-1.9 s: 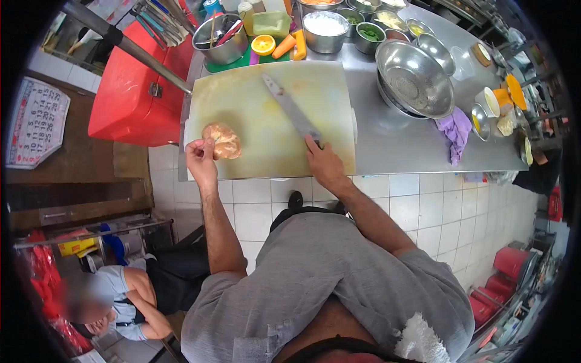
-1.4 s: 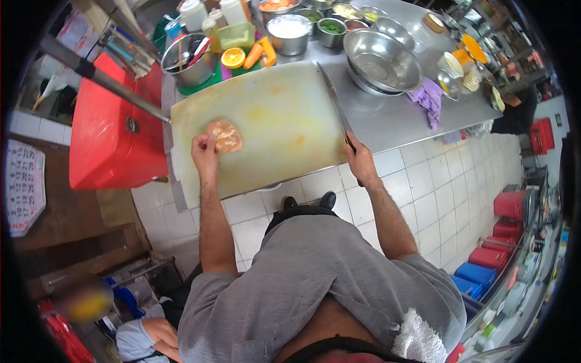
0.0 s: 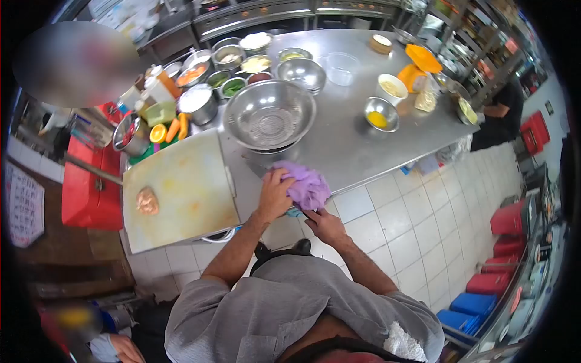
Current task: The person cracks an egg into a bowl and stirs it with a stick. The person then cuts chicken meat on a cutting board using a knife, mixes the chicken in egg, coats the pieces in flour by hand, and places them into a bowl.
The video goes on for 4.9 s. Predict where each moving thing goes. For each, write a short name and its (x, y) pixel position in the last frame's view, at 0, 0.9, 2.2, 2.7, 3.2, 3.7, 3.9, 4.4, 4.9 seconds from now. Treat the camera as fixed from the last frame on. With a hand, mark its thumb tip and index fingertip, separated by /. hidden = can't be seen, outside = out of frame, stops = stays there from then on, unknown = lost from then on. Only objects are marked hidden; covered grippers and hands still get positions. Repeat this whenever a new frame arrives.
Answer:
large knife with black handle: (302, 209) (252, 182) (197, 201) (191, 208) (154, 176) (188, 155) (193, 163) stops
purple cloth: (304, 186) (253, 178) (227, 175) stops
small clear plastic chicken bag: (148, 201) (148, 201) (192, 179) (189, 181) (179, 188) (179, 186) (180, 186) (191, 184) (183, 182)
left hand: (292, 195)/(297, 180) (244, 192)/(236, 181) (188, 185)/(188, 184) (183, 195)/(182, 194) (172, 195)/(174, 196) (170, 184)/(169, 181) (176, 182)/(174, 178) (177, 183)/(177, 182) (176, 176)/(176, 177)
right hand: (308, 224)/(305, 210) (284, 215)/(279, 199) (235, 241)/(232, 221) (234, 242)/(227, 223) (190, 204)/(185, 185) (213, 182)/(210, 170) (186, 182)/(187, 174) (208, 178)/(208, 176) (187, 181)/(190, 175)

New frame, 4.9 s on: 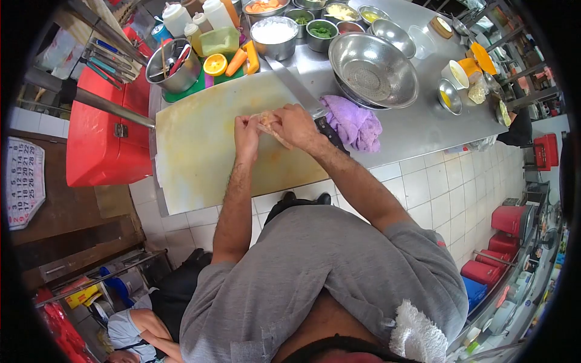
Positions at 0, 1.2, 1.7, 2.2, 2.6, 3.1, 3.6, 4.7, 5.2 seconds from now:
small clear plastic chicken bag: (271, 125) (289, 135) (281, 137) (280, 136) (284, 138) (281, 136) (287, 140) (294, 157) (280, 148)
small raw chicken strip: hidden (314, 112) (282, 113) (251, 114) stops
raw chicken piece: hidden hidden hidden hidden hidden hidden (308, 136) (292, 117) (303, 125)
left hand: (255, 116)/(252, 118) (284, 124)/(276, 123) (262, 125)/(257, 120) (274, 143)/(278, 120) (277, 144)/(276, 125) (279, 146)/(285, 128) (272, 149)/(272, 133) (286, 147)/(287, 134) (277, 152)/(275, 142)
right hand: (276, 125)/(279, 118) (317, 107)/(312, 105) (289, 123)/(292, 119) (286, 136)/(291, 121) (295, 135)/(298, 124) (289, 144)/(288, 125) (304, 145)/(305, 136) (289, 122)/(284, 114) (308, 125)/(308, 112)

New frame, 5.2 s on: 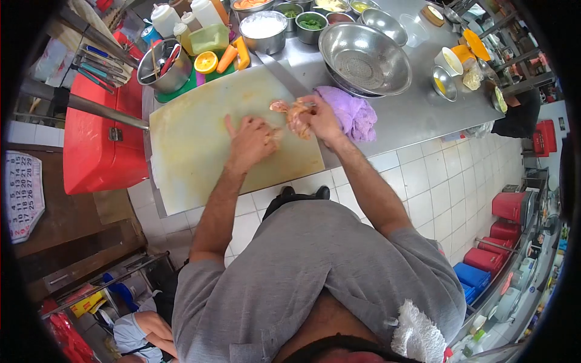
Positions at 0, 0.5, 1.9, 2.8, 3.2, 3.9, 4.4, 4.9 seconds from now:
large knife with black handle: (293, 86) (299, 96) (312, 138) (307, 143) (331, 172) (312, 161) (308, 161) (327, 146)
small clear plastic chicken bag: (271, 138) (251, 140) stops
small raw chicken strip: (231, 124) (254, 95) (256, 108) (256, 108) (256, 108) (256, 108) (260, 105) (273, 111)
raw chicken piece: (296, 117) (284, 121) (291, 120) stops
left hand: (271, 145)/(269, 135) (275, 109)/(276, 101) (287, 124)/(285, 117) (282, 122)/(280, 120) (277, 125)/(277, 121) (279, 127)/(276, 125) (255, 109)/(249, 105) (271, 105)/(267, 103)
right hand: (301, 117)/(301, 103) (320, 130)/(315, 110) (336, 192)/(333, 167) (338, 194)/(332, 169) (364, 221)/(360, 196) (347, 210)/(342, 186) (344, 210)/(339, 187) (348, 194)/(352, 167)

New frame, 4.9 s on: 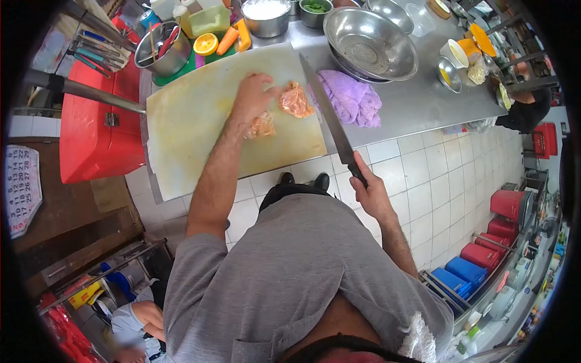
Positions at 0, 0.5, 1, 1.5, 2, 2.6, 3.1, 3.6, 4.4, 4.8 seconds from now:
large knife with black handle: (334, 125) (295, 146) (293, 151) (296, 157) (318, 142) (304, 133) (289, 118) (293, 130) (285, 125) (300, 130)
small clear plastic chicken bag: (259, 125) (250, 127) (246, 124) (216, 133) stops
raw chicken piece: hidden hidden (229, 119) (241, 85) (272, 110) (262, 107) stops
left hand: (273, 85)/(268, 83) (236, 125)/(231, 118) (238, 128)/(229, 115) (237, 93)/(235, 81) (263, 123)/(268, 110) (249, 100)/(245, 95) (264, 104)/(261, 100) (264, 108)/(262, 102) (258, 107)/(256, 102) (251, 107)/(250, 103)
right hand: (352, 180)/(356, 151) (338, 191)/(329, 165) (333, 192)/(324, 166) (338, 197)/(328, 170) (354, 194)/(351, 167) (337, 186)/(336, 159) (322, 166)/(317, 138) (331, 183)/(325, 157) (323, 176)/(316, 150) (340, 184)/(334, 158)

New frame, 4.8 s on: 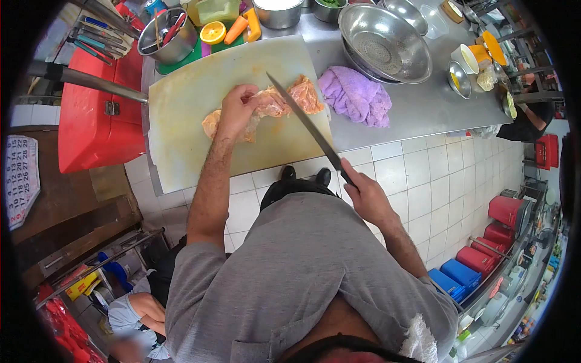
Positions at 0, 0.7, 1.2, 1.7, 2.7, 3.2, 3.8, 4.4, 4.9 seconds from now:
large knife with black handle: (310, 128) (310, 141) (290, 129) (327, 150) (298, 146) (290, 153) (310, 136) (304, 129) (314, 113)
small clear plastic chicken bag: (222, 125) (222, 125) (222, 125) (222, 125) (236, 125) (232, 124) (226, 125) stops
raw chicken piece: (271, 103) (275, 101) (275, 103) (273, 103) (295, 89) stops
raw chicken piece: (212, 124) (212, 124) (212, 124) (212, 124) (215, 122) (209, 118) (215, 91) (270, 111) (271, 103)
left hand: (259, 100)/(259, 96) (265, 110)/(262, 104) (264, 113)/(262, 108) (259, 104)/(254, 99) (219, 128)/(216, 113) (209, 122)/(205, 114) (202, 95)/(201, 86) (265, 112)/(258, 101) (266, 116)/(266, 106)
right hand: (348, 186)/(344, 159) (354, 193)/(346, 167) (334, 182)/(326, 156) (364, 203)/(360, 177) (348, 191)/(339, 166) (335, 189)/(324, 164) (350, 190)/(345, 163) (342, 183)/(338, 156) (345, 171)/(345, 143)

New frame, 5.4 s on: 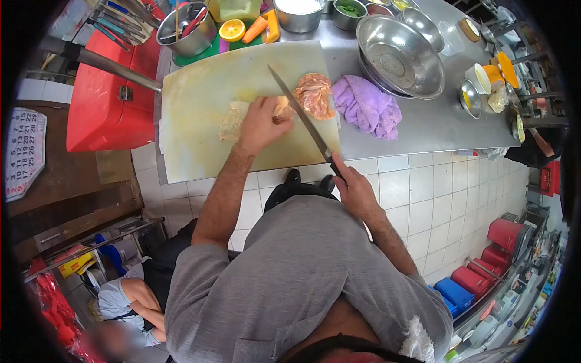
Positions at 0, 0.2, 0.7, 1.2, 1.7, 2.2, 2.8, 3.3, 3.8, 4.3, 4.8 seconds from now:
large knife with black handle: (307, 123) (315, 119) (319, 124) (302, 118) (295, 111) (287, 100) (300, 127) (287, 103) (297, 127) (301, 130) (296, 125)
raw chicken piece: (281, 109) (288, 105) (270, 78) (283, 107) (285, 105) (285, 105) (287, 102) (283, 107) (286, 103) stops
left hand: (284, 119)/(278, 104) (283, 114)/(280, 97) (269, 75)/(261, 72) (281, 109)/(279, 97) (280, 109)/(276, 99) (279, 107)/(274, 98) (280, 108)/(274, 102) stops
right hand: (337, 179)/(335, 154) (340, 177)/(341, 151) (343, 182)/(345, 155) (332, 172)/(331, 146) (325, 164)/(321, 137) (315, 148)/(312, 120) (333, 184)/(325, 156) (316, 153)/(312, 126) (333, 185)/(329, 160) (340, 189)/(335, 165) (338, 183)/(329, 160)

